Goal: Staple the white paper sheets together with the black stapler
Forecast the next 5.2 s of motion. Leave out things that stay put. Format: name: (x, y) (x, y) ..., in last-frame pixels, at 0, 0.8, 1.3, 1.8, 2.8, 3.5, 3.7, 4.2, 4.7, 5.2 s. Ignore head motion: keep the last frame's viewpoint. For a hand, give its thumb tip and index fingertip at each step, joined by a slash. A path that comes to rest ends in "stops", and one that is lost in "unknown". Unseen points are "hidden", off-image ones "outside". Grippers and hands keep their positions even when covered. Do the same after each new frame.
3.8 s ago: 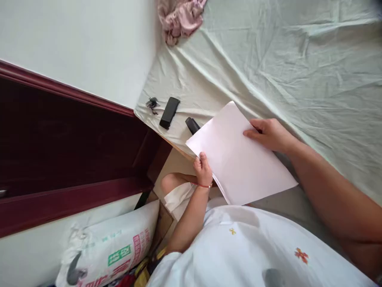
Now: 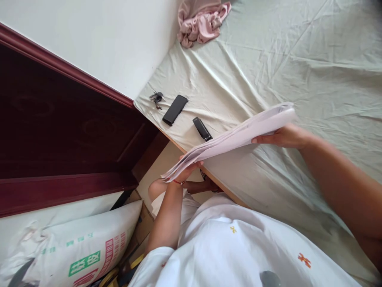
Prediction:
stack of white paper sheets: (233, 140) (235, 132) (249, 152) (254, 165) (252, 153) (251, 153) (251, 154) (250, 148) (245, 149) (244, 145)
black stapler: (202, 129) (202, 129) (202, 129) (202, 129) (203, 127) (202, 128) (202, 128) (203, 129) (201, 119) (201, 119)
left hand: (199, 157)/(192, 152) (199, 152)/(204, 157) (214, 155)/(209, 170) (212, 151)/(206, 151) (203, 142)/(196, 133) (199, 145)/(199, 133) (199, 147)/(201, 134) (201, 149)/(200, 133) (194, 146)/(206, 148) (213, 147)/(206, 154)
right hand: (254, 144)/(248, 134) (254, 138)/(256, 133) (261, 123)/(258, 106) (248, 127)/(255, 133) (253, 121)/(255, 126) (254, 120)/(254, 126) (254, 120)/(255, 127) (257, 117)/(258, 123) (254, 113)/(257, 120) (248, 122)/(254, 123)

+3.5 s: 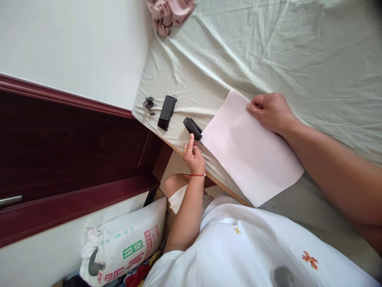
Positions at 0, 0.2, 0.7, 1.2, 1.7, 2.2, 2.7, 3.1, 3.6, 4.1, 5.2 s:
stack of white paper sheets: (251, 148) (251, 149) (249, 142) (241, 147) (240, 141) (242, 145) (244, 149) stops
black stapler: (193, 128) (192, 129) (194, 130) (187, 120) stops
left hand: (194, 146)/(192, 134) (195, 149)/(195, 134) (197, 150)/(193, 133) (184, 152)/(201, 149) (205, 149)/(203, 155) (200, 148)/(194, 148) (194, 150)/(200, 153) (203, 152)/(200, 153) (197, 151)/(196, 155) (195, 150)/(194, 156) (190, 151)/(194, 156)
right hand: (249, 108)/(249, 115) (248, 108)/(251, 116) (251, 103)/(254, 110) (244, 101)/(250, 108) (239, 114)/(248, 112) (242, 113)/(243, 117) (238, 114)/(238, 117) (239, 115)/(244, 117) (246, 111)/(244, 114) (247, 112)/(246, 111) (247, 114)/(248, 116)

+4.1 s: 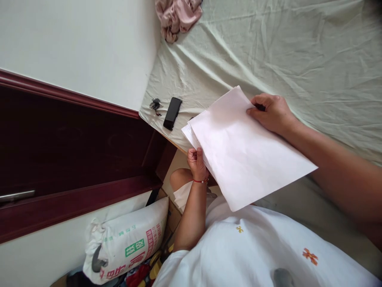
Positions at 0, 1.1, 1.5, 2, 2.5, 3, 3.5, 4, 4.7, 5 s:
left hand: (199, 148)/(198, 154) (194, 150)/(198, 155) (203, 146)/(200, 152) (207, 146)/(196, 150) (204, 146)/(200, 153) (200, 147)/(203, 152) (197, 147)/(200, 155) (197, 147)/(200, 148) (200, 147)/(203, 145) (204, 146)/(203, 144)
right hand: (250, 113)/(248, 112) (249, 114)/(250, 116) (249, 115)/(251, 115) (251, 112)/(259, 111) stops

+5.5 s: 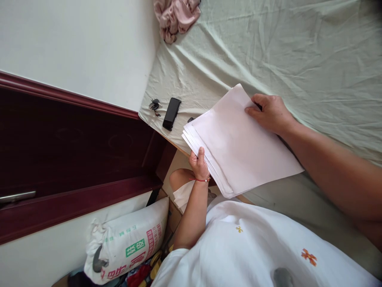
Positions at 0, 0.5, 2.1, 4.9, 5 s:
stack of white paper sheets: (240, 143) (239, 143) (201, 118) (234, 161) (243, 163)
left hand: (201, 146)/(203, 144) (207, 146)/(206, 146) (183, 138)/(188, 135) (193, 165)/(186, 180) (200, 161)/(191, 175)
right hand: (249, 111)/(258, 111) (248, 105)/(256, 110) (236, 137)/(230, 128) (243, 126)/(237, 117) (245, 132)/(239, 129)

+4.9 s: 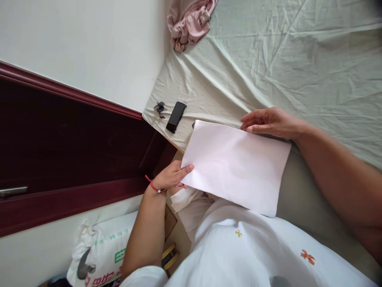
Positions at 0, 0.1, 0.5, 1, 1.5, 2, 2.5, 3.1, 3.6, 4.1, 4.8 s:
stack of white paper sheets: (236, 166) (245, 168) (260, 164) (259, 161) (259, 157) (257, 159) (257, 157) (254, 158) (253, 158) (219, 142) (223, 137)
black stapler: (193, 125) (193, 125) (193, 125) (193, 125) (193, 125) (198, 131) (199, 130) (199, 129) (194, 119) (186, 111) (186, 111)
left hand: (197, 167)/(188, 182) (204, 164)/(193, 177) (211, 151)/(205, 155) (208, 150)/(200, 150) (204, 144)/(196, 144) (201, 142)/(201, 138) (202, 139)/(202, 136) (202, 140)/(201, 135) (193, 127)/(194, 122) (169, 136)/(190, 129) (186, 133)/(192, 134)
right hand: (247, 133)/(240, 124) (249, 139)/(242, 135) (246, 138)/(246, 141) (246, 137)/(252, 140) (247, 132)/(254, 134) (251, 131)/(256, 135) (253, 130)/(255, 133) (254, 130)/(256, 134) (251, 133)/(250, 135) (221, 122)/(222, 121) (230, 122)/(241, 125)

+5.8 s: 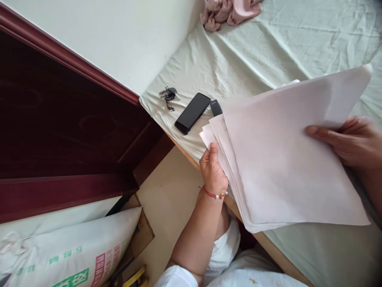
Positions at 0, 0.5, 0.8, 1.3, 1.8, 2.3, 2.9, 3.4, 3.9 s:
stack of white paper sheets: (289, 153) (290, 152) (291, 151) (290, 147) (289, 149) (288, 156) (288, 158) (289, 164) (289, 161)
left hand: (214, 141)/(222, 144) (215, 140)/(222, 142) (217, 141)/(224, 144) (214, 141)/(221, 147) (219, 141)/(227, 145) (221, 141)/(228, 143) (222, 140)/(227, 141) (230, 141)/(228, 138) (232, 141)/(229, 138)
right hand: (301, 131)/(307, 136) (307, 128)/(307, 129) (304, 129)/(306, 133) (308, 121)/(308, 115) (309, 123)/(306, 116) (315, 118)/(312, 127) (308, 122)/(314, 126) (307, 126)/(315, 127) (308, 122)/(315, 127)

